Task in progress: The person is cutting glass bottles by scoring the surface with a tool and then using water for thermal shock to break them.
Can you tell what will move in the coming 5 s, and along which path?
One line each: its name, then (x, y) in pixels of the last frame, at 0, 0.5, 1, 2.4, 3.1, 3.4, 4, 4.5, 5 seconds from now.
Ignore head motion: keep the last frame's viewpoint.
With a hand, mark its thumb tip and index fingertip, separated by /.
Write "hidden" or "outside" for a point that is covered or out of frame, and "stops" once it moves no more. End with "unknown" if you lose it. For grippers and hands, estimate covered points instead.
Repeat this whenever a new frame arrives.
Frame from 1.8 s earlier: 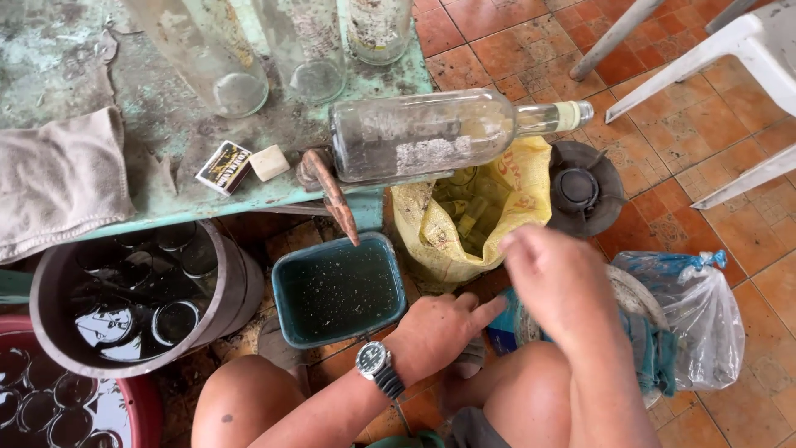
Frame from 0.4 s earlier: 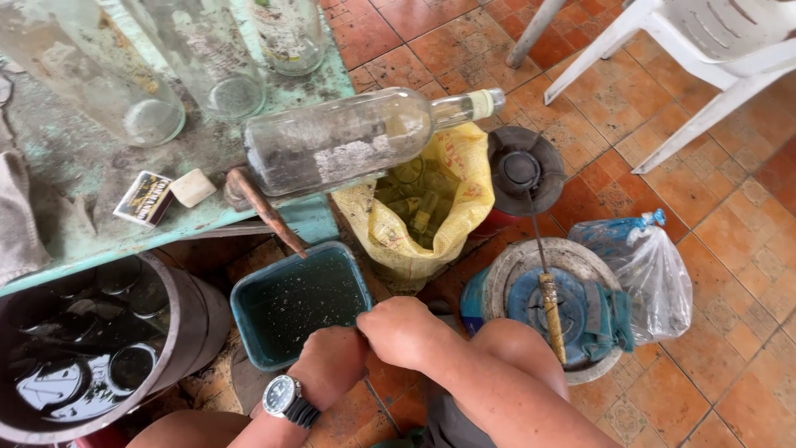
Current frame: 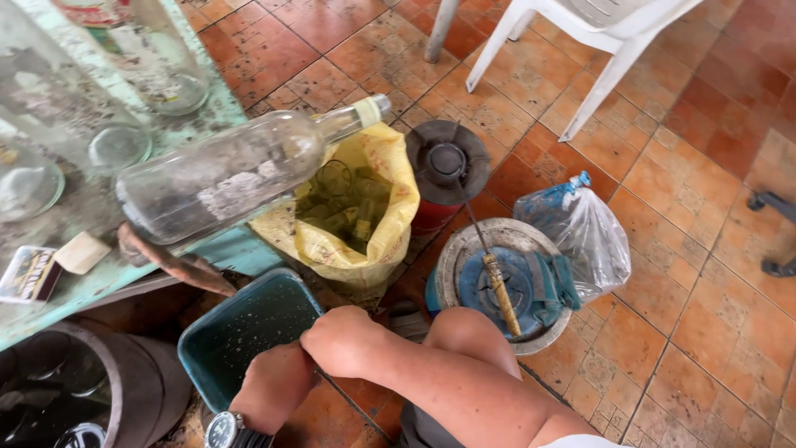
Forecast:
left hand: (313, 369)/(307, 371) (279, 355)/(269, 365) (280, 349)/(266, 356) (296, 336)/(287, 349) (273, 341)/(274, 360) (272, 340)/(274, 358) (275, 337)/(280, 345) (272, 338)/(277, 348) (271, 349)/(261, 348)
right hand: (335, 346)/(334, 361) (344, 349)/(339, 355) (337, 350)/(334, 357) (308, 365)/(317, 357) (322, 352)/(327, 350) (323, 350)/(330, 347) (326, 348)/(332, 343) (320, 353)/(329, 349) (309, 354)/(325, 352)

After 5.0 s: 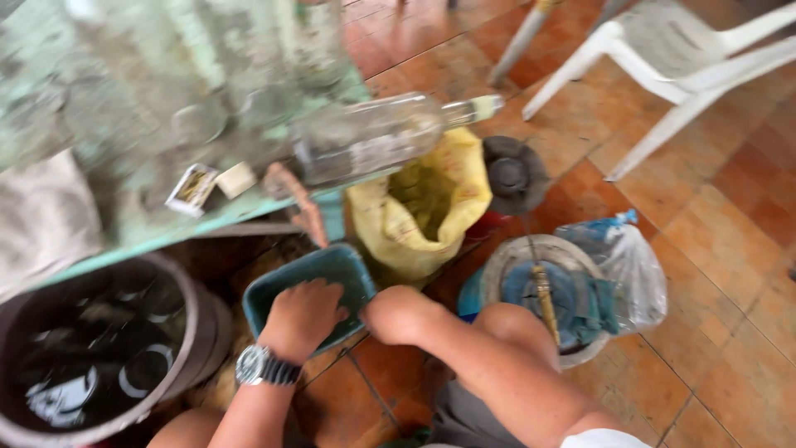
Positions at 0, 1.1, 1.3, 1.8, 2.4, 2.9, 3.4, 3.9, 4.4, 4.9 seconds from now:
yellow woven sack: (417, 209) (417, 209) (417, 209) (417, 209) (395, 223) (407, 220) (414, 209) stops
left hand: (342, 310)/(332, 308) (365, 298)/(349, 300) (364, 305)/(353, 303) (362, 310)/(346, 309) (359, 308)/(343, 302) (360, 309)/(343, 303) (356, 308)/(341, 308) (326, 306)/(320, 298) (304, 305)/(290, 310) (281, 314)/(261, 337)
right hand: (371, 323)/(383, 325) (396, 328)/(392, 339) (398, 325)/(397, 335) (474, 164)/(490, 153) (423, 209)/(422, 211) (442, 186)/(445, 186) (389, 294)/(407, 310) (382, 313)/(396, 327) (411, 310)/(417, 317) (442, 310)/(440, 308)

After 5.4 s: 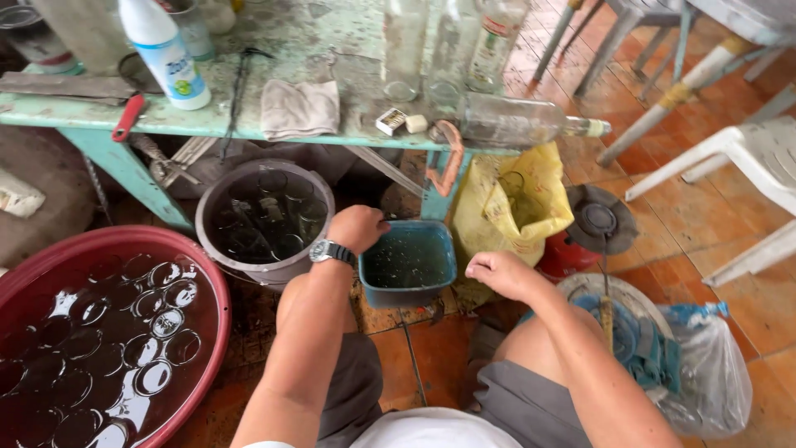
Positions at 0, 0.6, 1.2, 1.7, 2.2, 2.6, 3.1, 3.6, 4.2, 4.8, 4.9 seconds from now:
hooked black metal rod: (236, 100) (236, 100) (236, 100) (236, 100) (236, 100) (236, 100) (222, 74) (393, 153) (436, 250) hidden hidden
left hand: (386, 223)/(378, 226) (360, 197)/(362, 198) (345, 216)/(343, 215) (360, 222)/(357, 217) (373, 229)/(363, 229) (370, 203)/(367, 212) (353, 191)/(349, 198) (368, 217)/(361, 216) (369, 205)/(357, 206) (375, 200)/(365, 198) (376, 201)/(365, 199)
right hand: (471, 268)/(468, 274) (447, 230)/(456, 240) (477, 241)/(488, 252) (472, 241)/(485, 250) (434, 241)/(436, 248) (284, 157)/(281, 153) (225, 123)/(225, 130) (444, 219)/(432, 211) (475, 275)/(481, 269) (427, 259)/(425, 249) (425, 258)/(422, 250)

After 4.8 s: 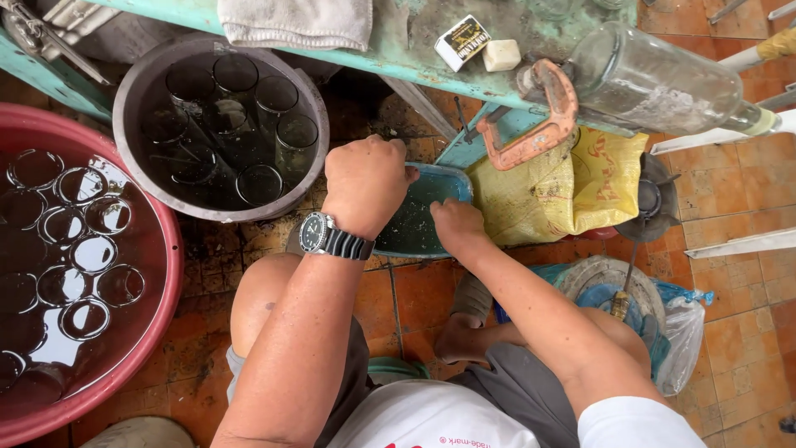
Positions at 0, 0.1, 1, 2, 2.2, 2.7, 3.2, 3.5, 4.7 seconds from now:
left hand: (410, 169)/(393, 161) (412, 171)/(393, 162) (424, 179)/(402, 165) (421, 190)/(404, 173) (419, 188)/(404, 171) (414, 185)/(399, 170) (408, 184)/(400, 174) (418, 190)/(401, 175) (427, 195)/(407, 179)
right hand: (443, 222)/(441, 207) (440, 219)/(438, 208) (452, 225)/(441, 210) (434, 226)/(434, 229) (431, 228)/(432, 237) (411, 222)/(424, 232) (431, 223)/(434, 228) (438, 228)/(442, 236) (458, 223)/(451, 214)

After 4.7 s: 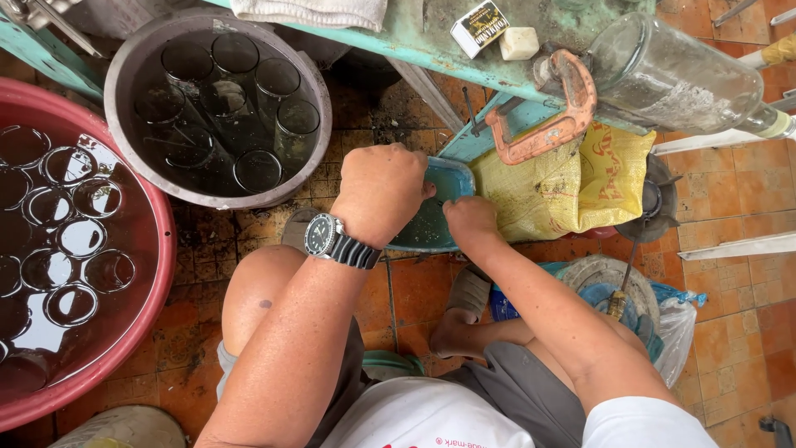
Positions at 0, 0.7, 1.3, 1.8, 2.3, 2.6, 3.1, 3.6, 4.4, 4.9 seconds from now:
hooked black metal rod: hidden hidden (456, 220) (443, 241) (451, 251) (456, 259) (482, 279) (534, 298) (611, 225) (628, 195)
cut glass bottle neck: hidden hidden hidden hidden hidden (408, 224) (439, 202) (536, 199) hidden hidden
left hand: (433, 190)/(413, 172) (429, 190)/(412, 173) (429, 190)/(411, 169) (430, 189)/(412, 170) (433, 183)/(414, 165) (427, 172)/(411, 160) (409, 158)/(393, 151) (410, 177)/(393, 173) (424, 191)/(406, 180) (431, 187)/(412, 177)
right hand: (459, 219)/(452, 209) (456, 220)/(457, 224) (469, 221)/(470, 231) (464, 241)/(459, 252) (482, 260)/(472, 265) (488, 280)/(476, 279) (522, 328)/(502, 318) (562, 374)/(537, 362) (621, 276)/(609, 265) (631, 266)/(621, 250)

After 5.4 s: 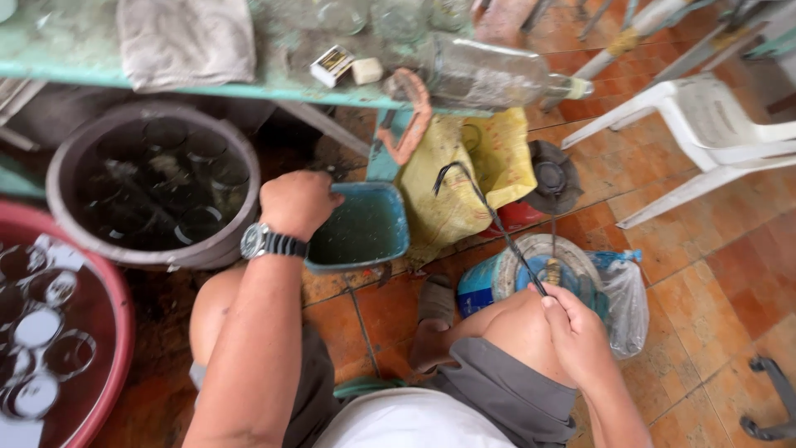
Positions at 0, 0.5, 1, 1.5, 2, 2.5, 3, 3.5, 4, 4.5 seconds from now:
hooked black metal rod: (493, 214) (381, 219) hidden hidden hidden hidden hidden (387, 252) (389, 260) (397, 269)
cut glass bottle neck: hidden hidden hidden hidden hidden hidden hidden hidden (328, 232) (347, 210)
left hand: (339, 197)/(322, 200) (342, 186)/(327, 180) (350, 181)/(333, 172) (351, 183)/(332, 173) (351, 184)/(332, 175) (347, 185)/(331, 177) (340, 186)/(324, 177) (344, 182)/(327, 174) (331, 172)/(317, 170) (315, 171)/(302, 168)
right hand: (546, 295)/(537, 279) (415, 242)/(413, 236) (367, 240)/(368, 237) (371, 234)/(371, 236) (381, 242)/(378, 246) (386, 233)/(388, 240) (396, 227)/(399, 235) (408, 249)/(405, 253) (419, 273)/(410, 268) (439, 307)/(424, 298)

